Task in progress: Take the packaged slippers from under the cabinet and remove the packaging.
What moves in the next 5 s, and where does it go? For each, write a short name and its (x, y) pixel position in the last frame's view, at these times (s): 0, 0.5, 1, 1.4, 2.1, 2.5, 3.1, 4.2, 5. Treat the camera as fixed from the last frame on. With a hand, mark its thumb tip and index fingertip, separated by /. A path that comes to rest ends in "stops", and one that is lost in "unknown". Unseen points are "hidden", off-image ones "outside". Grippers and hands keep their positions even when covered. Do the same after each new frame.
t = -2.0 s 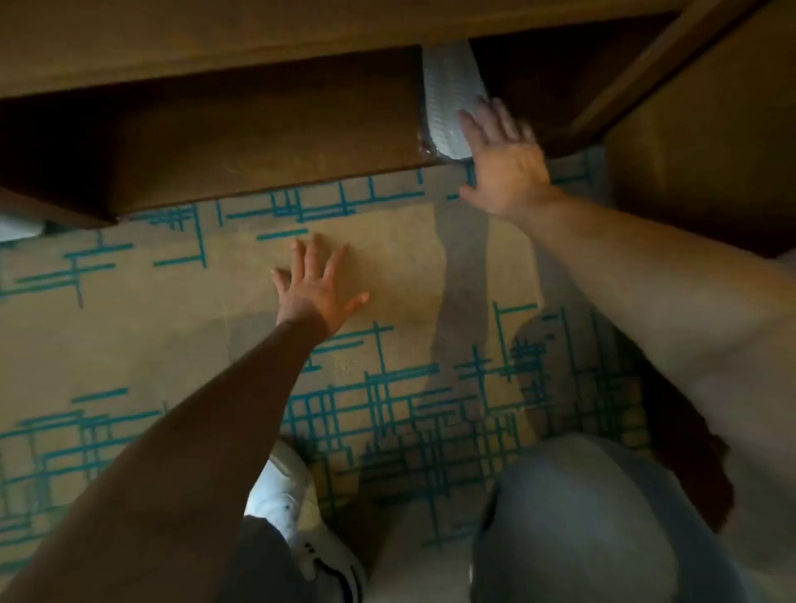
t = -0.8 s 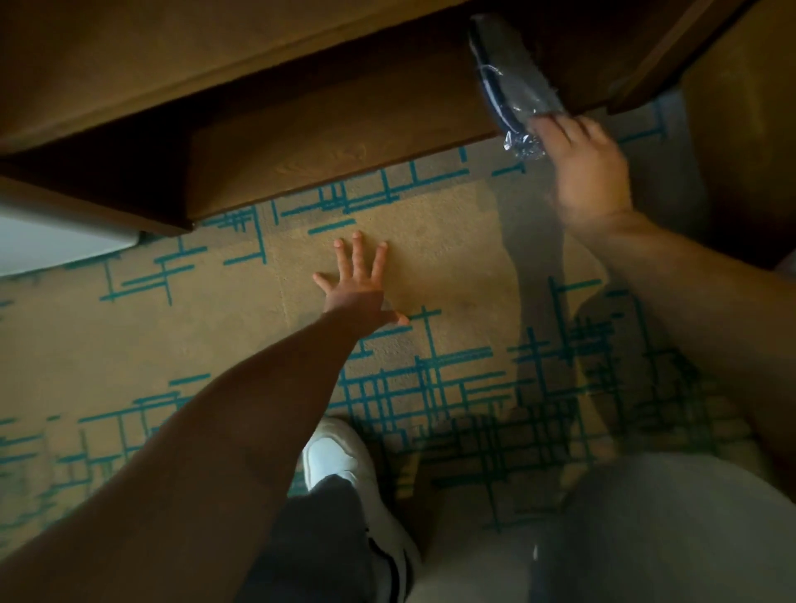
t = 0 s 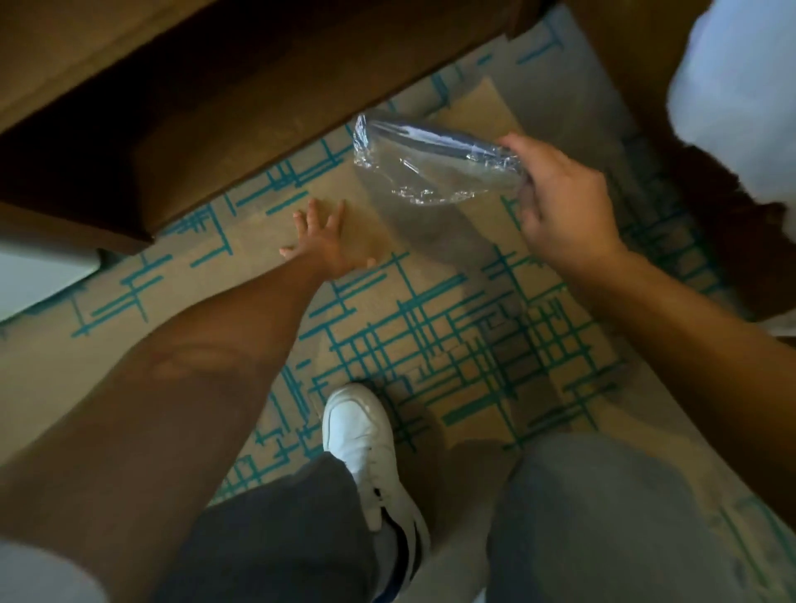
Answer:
white slipper with grey trim: (442, 139) (529, 258) outside outside outside outside outside outside outside
white slipper with grey trim: (439, 147) (536, 283) outside outside outside outside outside outside outside
clear plastic wrapper: (438, 159) (515, 272) outside outside outside outside outside outside outside
left hand: (376, 265)/(341, 205) (505, 302)/(505, 142) outside unknown
right hand: (528, 193)/(509, 140) (651, 237)/(626, 185) unknown

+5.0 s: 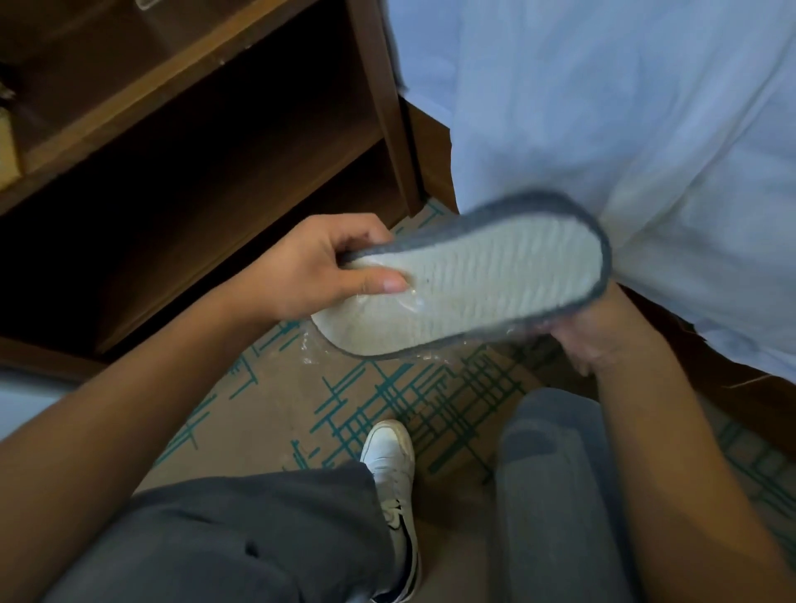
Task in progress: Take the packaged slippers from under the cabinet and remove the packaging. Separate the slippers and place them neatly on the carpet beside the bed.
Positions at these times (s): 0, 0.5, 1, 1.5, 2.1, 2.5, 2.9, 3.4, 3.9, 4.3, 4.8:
white slipper with grey trim: (463, 271) (409, 173) (396, 168) (395, 179) (452, 242) (499, 233) (482, 251) (498, 294) (505, 310) (498, 312) (518, 264)
white slipper with grey trim: (463, 281) (413, 173) (403, 168) (403, 179) (459, 250) (501, 243) (487, 257) (502, 297) (506, 313) (501, 315) (524, 269)
clear plastic wrapper: (417, 317) (407, 266) (422, 272) (431, 282) (405, 339) (323, 345) (305, 317) (377, 304) (362, 287) (354, 299) (383, 282)
left hand: (409, 282)/(393, 267) (374, 208)/(371, 212) (373, 193)/(371, 213) (403, 219)/(397, 204) (425, 293)/(426, 254) (355, 310)/(358, 286) (332, 254)/(334, 269) (355, 294)/(373, 281) (345, 301)/(354, 291) (379, 360)/(379, 326) (466, 291)/(470, 256)
right hand: (507, 269)/(513, 277) (452, 258)/(446, 264) (429, 264)/(445, 271) (432, 282)/(439, 275) (462, 258)/(460, 245) (509, 249)/(520, 212) (486, 267)/(495, 247) (498, 304)/(497, 275) (505, 320)/(506, 292) (498, 321)/(500, 292) (529, 279)/(529, 246)

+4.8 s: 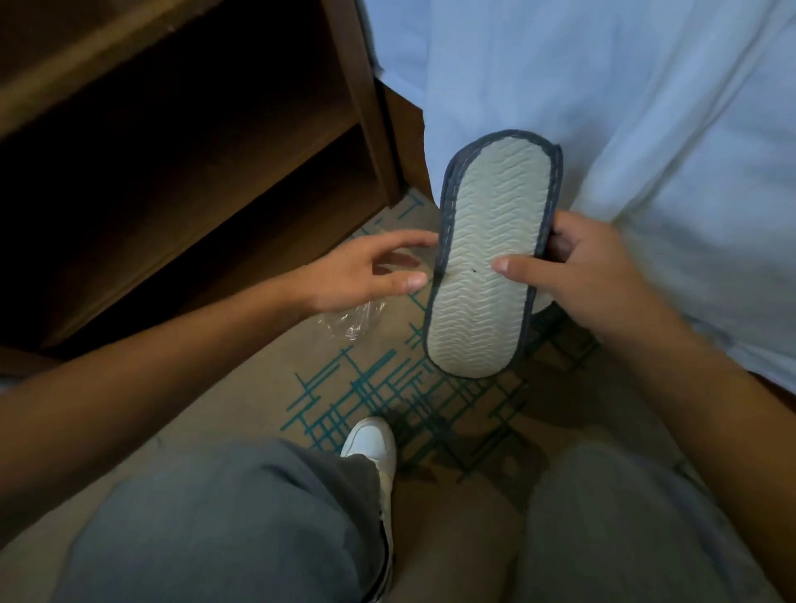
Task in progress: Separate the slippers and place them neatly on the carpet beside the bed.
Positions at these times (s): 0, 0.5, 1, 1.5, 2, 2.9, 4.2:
white slipper with grey trim: (486, 251) (494, 159) (467, 240) (590, 371) (561, 427) (529, 424) (541, 445)
white slipper with grey trim: (493, 256) (505, 170) (491, 246) (609, 383) (630, 484) (619, 492) (630, 515)
left hand: (430, 280)/(438, 243) (494, 215)/(513, 163) (496, 275)/(506, 213) (650, 349)/(664, 328) (569, 384)/(577, 396) (517, 459)/(533, 415) (503, 462)/(509, 420)
right hand: (497, 267)/(497, 231) (533, 158)/(550, 120) (495, 244)/(522, 206) (626, 372)/(640, 326) (655, 473)/(643, 471) (587, 495)/(622, 466) (597, 521)/(638, 498)

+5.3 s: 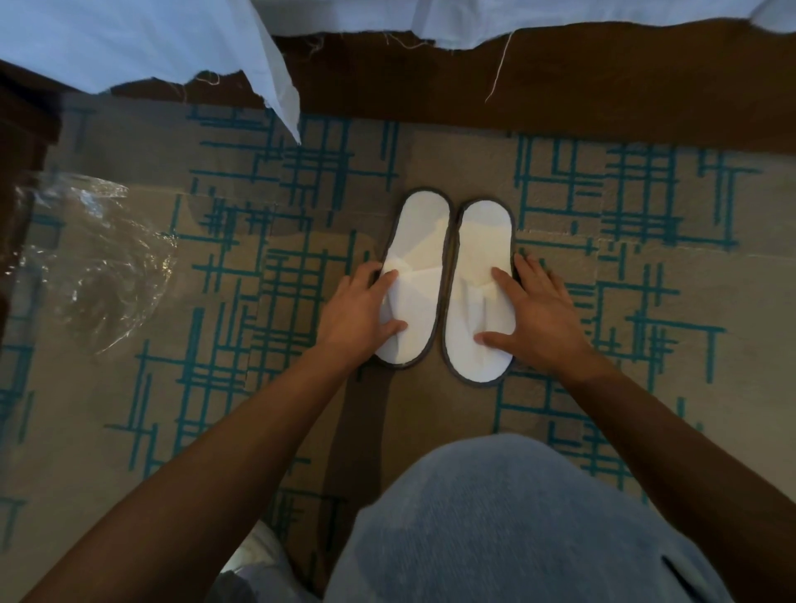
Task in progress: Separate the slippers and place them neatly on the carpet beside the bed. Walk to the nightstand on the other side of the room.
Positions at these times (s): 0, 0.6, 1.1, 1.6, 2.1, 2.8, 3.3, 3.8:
left hand: (405, 321)/(390, 267) (408, 325)/(392, 265) (331, 273)/(307, 290) outside unknown
right hand: (476, 335)/(500, 265) (478, 336)/(500, 267) (458, 254)/(477, 268) unknown

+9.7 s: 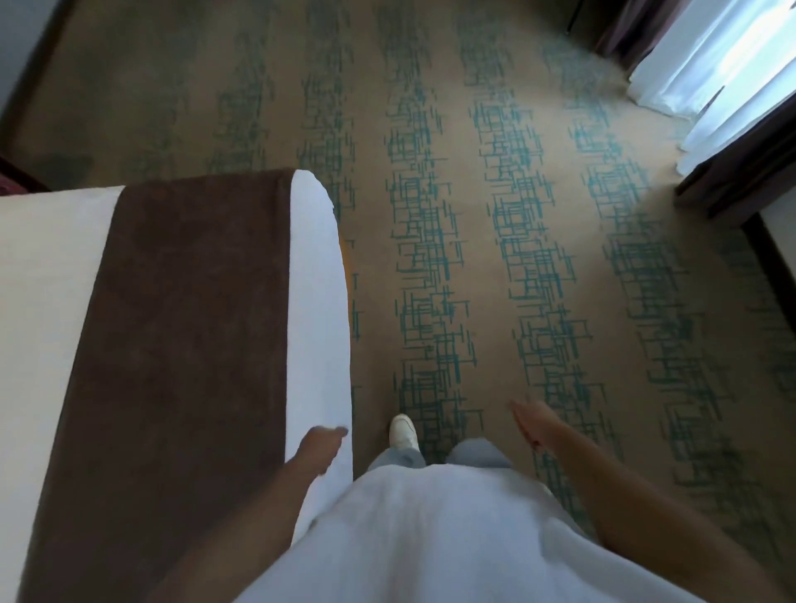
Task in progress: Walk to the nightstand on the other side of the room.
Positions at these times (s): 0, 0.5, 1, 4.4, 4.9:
left hand: (344, 436)/(336, 451) (361, 332)/(356, 346) (344, 299)/(342, 303) unknown
right hand: (511, 407)/(525, 431) (519, 335)/(530, 345) (457, 209)/(466, 212) (235, 5)/outside (233, 9)/outside

